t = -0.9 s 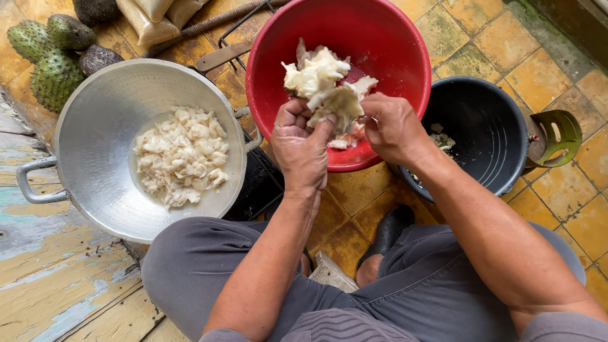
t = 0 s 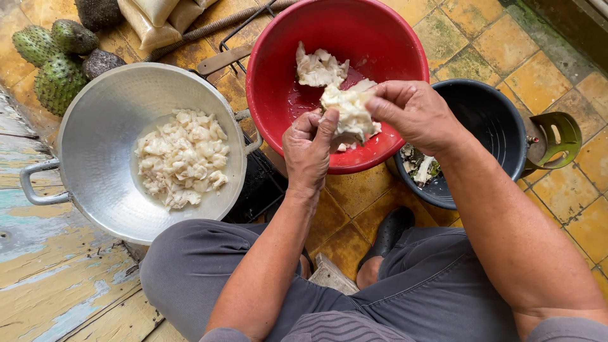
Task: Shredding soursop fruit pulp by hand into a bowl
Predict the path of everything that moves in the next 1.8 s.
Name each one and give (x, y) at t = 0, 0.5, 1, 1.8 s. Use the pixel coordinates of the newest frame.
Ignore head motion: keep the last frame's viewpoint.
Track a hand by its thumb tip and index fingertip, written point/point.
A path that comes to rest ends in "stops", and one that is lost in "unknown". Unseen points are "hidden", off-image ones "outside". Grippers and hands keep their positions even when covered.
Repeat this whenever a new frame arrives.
left hand: (331, 113)/(328, 130) (333, 112)/(323, 107) (324, 112)/(320, 108) (337, 119)/(333, 109)
right hand: (367, 103)/(367, 108) (362, 117)/(362, 108) (357, 114)/(361, 109) (371, 101)/(365, 103)

